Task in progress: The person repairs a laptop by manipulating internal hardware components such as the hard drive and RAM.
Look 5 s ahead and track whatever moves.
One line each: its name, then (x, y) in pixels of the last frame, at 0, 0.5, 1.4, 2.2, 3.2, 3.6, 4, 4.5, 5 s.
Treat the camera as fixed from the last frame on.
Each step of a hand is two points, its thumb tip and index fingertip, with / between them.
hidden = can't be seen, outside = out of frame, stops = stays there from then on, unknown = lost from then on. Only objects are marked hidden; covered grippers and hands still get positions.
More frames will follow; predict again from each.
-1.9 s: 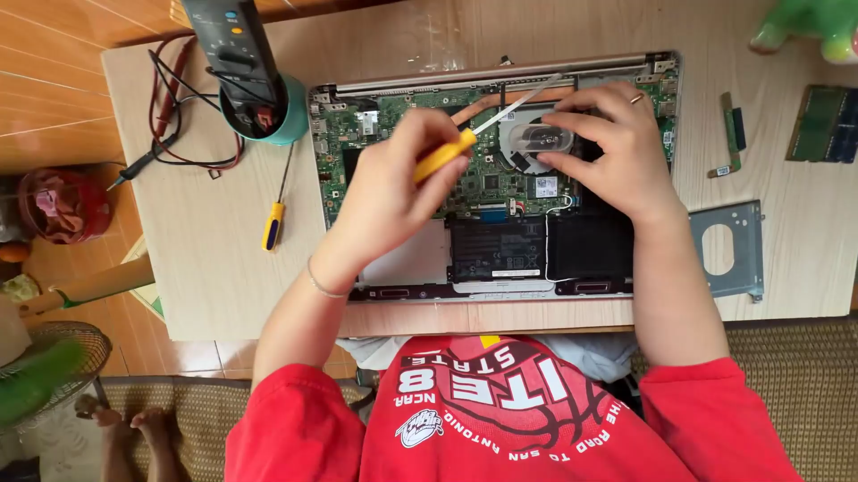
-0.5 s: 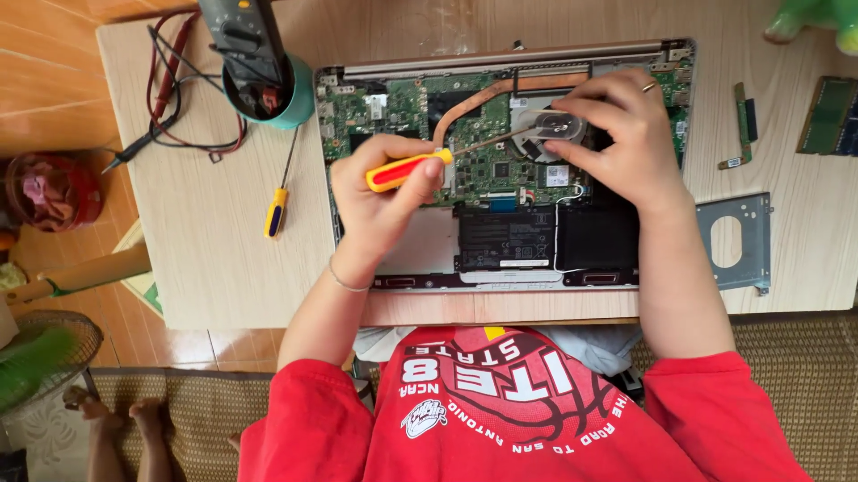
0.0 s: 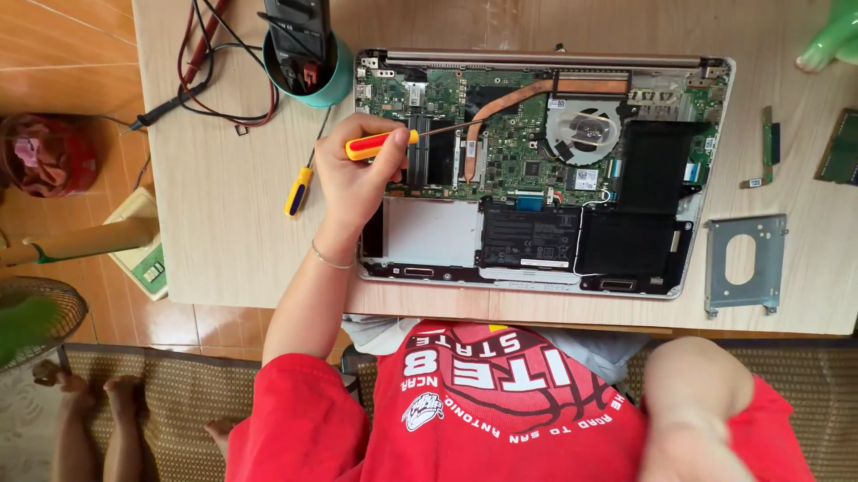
yellow and red screwdriver: (385, 142) (395, 151) (394, 153) (391, 151) (444, 144) (479, 145) hidden hidden hidden
left hand: (402, 132)/(399, 136) (412, 141)/(408, 147) (413, 141)/(409, 149) (412, 140)/(408, 148) (471, 137)/(441, 136) (480, 151)/(466, 134) (516, 161)/(513, 144) (496, 156)/(493, 137) (524, 167)/(522, 148)
right hand: (594, 249)/(622, 229) (548, 318)/(555, 316) (521, 168)/(508, 153) (511, 166)/(499, 155) (519, 166)/(502, 154) (518, 165)/(501, 153) (514, 173)/(517, 143) (510, 171)/(519, 158) (513, 172)/(521, 149)

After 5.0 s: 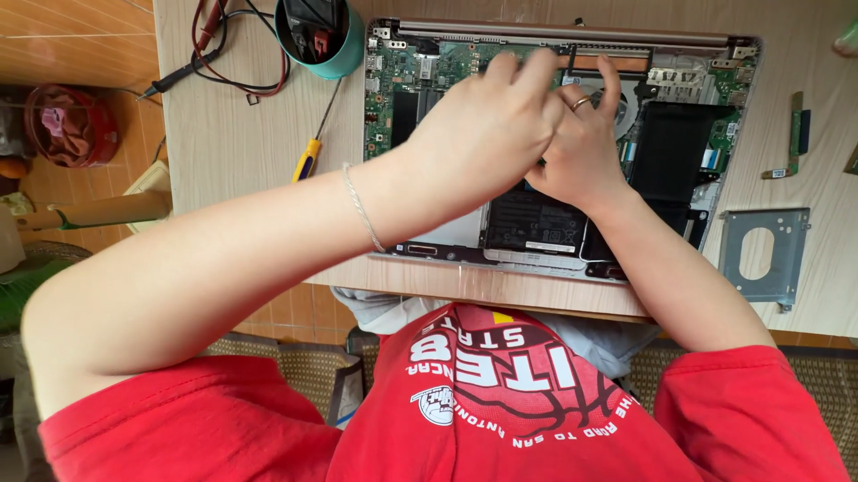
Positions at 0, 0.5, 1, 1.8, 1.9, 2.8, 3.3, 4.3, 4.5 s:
left hand: (525, 130)/(524, 110) (517, 115)/(512, 103) (514, 123)/(504, 111) (521, 150)/(525, 139) (523, 127)/(526, 114) (525, 121)/(525, 119) (503, 127)/(504, 117) (506, 114)/(507, 96) (491, 99)/(472, 89)
right hand: (517, 144)/(526, 119) (514, 145)/(522, 126) (519, 143)/(526, 131) (517, 148)/(521, 130) (520, 143)/(522, 135) (516, 147)/(518, 130) (517, 145)/(522, 138) (520, 141)/(527, 144) (526, 144)/(509, 134)

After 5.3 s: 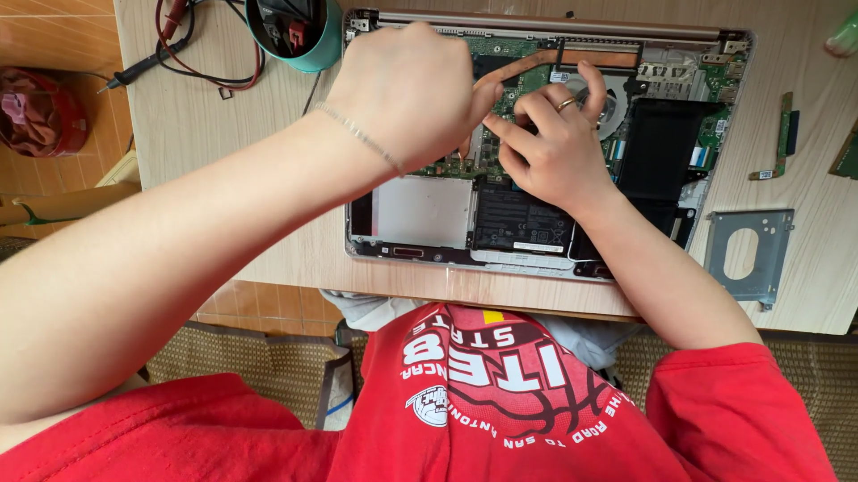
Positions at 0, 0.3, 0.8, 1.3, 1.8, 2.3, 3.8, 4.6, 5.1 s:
yellow and red screwdriver: hidden hidden hidden (437, 73) (454, 98) (467, 117) (388, 103) (401, 139) (403, 138)
small clear plastic screw container: hidden hidden hidden (580, 115) (578, 94) (568, 95) (580, 88) (592, 77) (592, 77)
left hand: (488, 95)/(438, 96) (479, 111)/(490, 89) (486, 98)/(466, 73) (448, 85)/(446, 50) (454, 108)/(443, 82) (479, 127)/(462, 99) (373, 99)/(373, 89) (389, 130)/(388, 129) (394, 128)/(390, 127)
right hand: (510, 135)/(494, 127) (509, 139)/(505, 136) (514, 128)/(511, 120) (554, 132)/(571, 87) (571, 119)/(591, 84) (569, 118)/(584, 82) (587, 107)/(593, 70) (516, 149)/(499, 145) (517, 149)/(502, 146)

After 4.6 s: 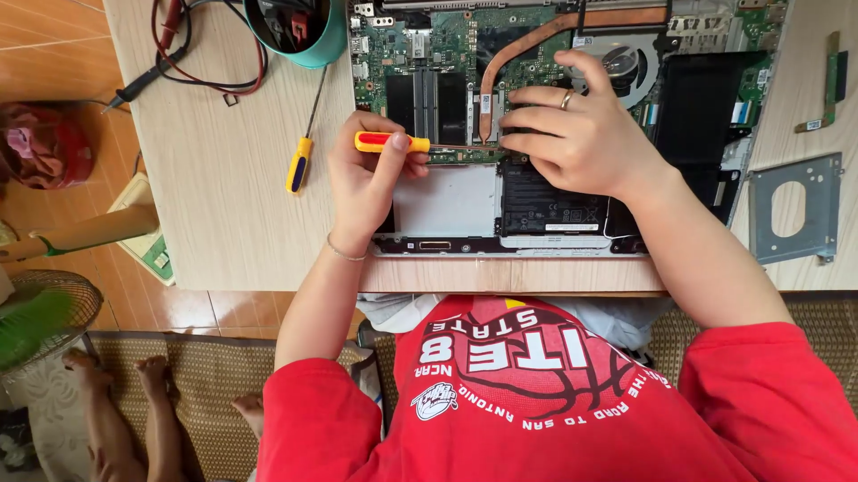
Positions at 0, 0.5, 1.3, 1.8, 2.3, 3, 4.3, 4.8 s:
yellow and red screwdriver: (410, 143) (413, 142) (405, 145) (388, 151) (431, 179) hidden hidden hidden
left hand: (398, 135)/(396, 134) (403, 133)/(398, 132) (395, 138)/(391, 137) (375, 149)/(369, 140) (441, 181)/(429, 167) (483, 173)/(483, 155) (498, 181)/(490, 171) (510, 197)/(506, 181)
right hand: (529, 144)/(511, 142) (530, 144)/(514, 142) (505, 153)/(518, 143) (498, 150)/(512, 146) (502, 145)/(510, 143) (506, 145)/(510, 145) (515, 146)/(509, 144) (520, 140)/(515, 134)

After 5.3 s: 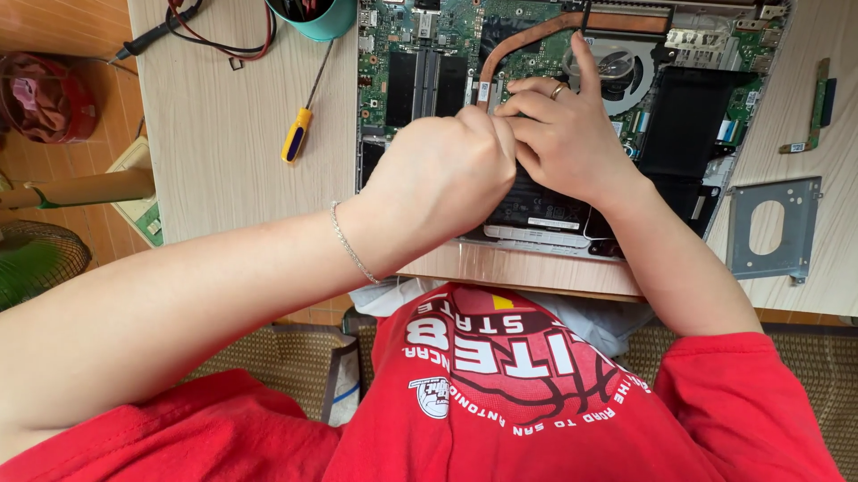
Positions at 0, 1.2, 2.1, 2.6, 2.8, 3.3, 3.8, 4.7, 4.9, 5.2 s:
yellow and red screwdriver: hidden hidden (455, 46) (479, 35) (475, 30) (502, 104) (501, 109) (458, 95) (401, 122) (366, 160)
small clear plastic screw container: (610, 64) (610, 64) (610, 64) (610, 66) (610, 64) (597, 66) (592, 70) (601, 63) (609, 58) (609, 58)
left hand: (482, 165)/(474, 153) (501, 179)/(492, 182) (438, 59)/(455, 18) (473, 58)/(480, 15) (468, 50)/(467, 7) (515, 109)/(513, 82) (513, 110)/(511, 88) (469, 95)/(468, 80) (407, 117)/(412, 109) (375, 152)/(375, 148)
right hand: (509, 136)/(511, 135) (510, 160)/(507, 145) (519, 154)/(502, 154) (599, 105)/(647, 14) (596, 103)/(630, 34) (599, 93)/(627, 57) (598, 94)/(622, 61) (605, 97)/(625, 54) (620, 91)/(651, 46) (553, 117)/(546, 108)

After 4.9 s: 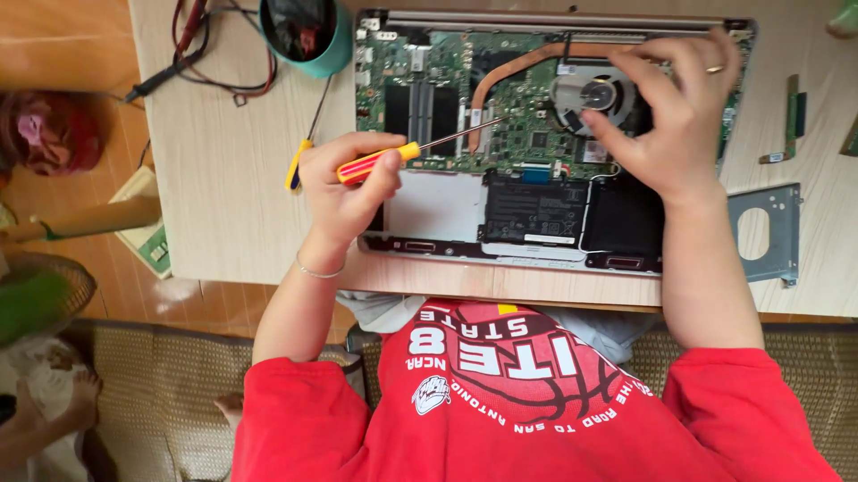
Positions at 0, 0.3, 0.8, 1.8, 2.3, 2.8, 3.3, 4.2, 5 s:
yellow and red screwdriver: (391, 157) (360, 191) (363, 193) (368, 200) (369, 203) (362, 197) (349, 198) (393, 200) (406, 194)
left hand: (397, 152)/(401, 144) (368, 183)/(369, 179) (375, 185)/(376, 184) (376, 191)/(375, 187) (380, 192)/(376, 188) (369, 188)/(367, 184) (354, 189)/(351, 184) (406, 192)/(399, 190) (424, 189)/(408, 186)
right hand: (598, 118)/(623, 77) (535, 146)/(528, 138) (495, 153)/(467, 145) (493, 163)/(470, 154) (496, 168)/(473, 162) (495, 168)/(473, 165) (482, 166)/(473, 163) (487, 161)/(470, 154) (487, 160)/(471, 157)

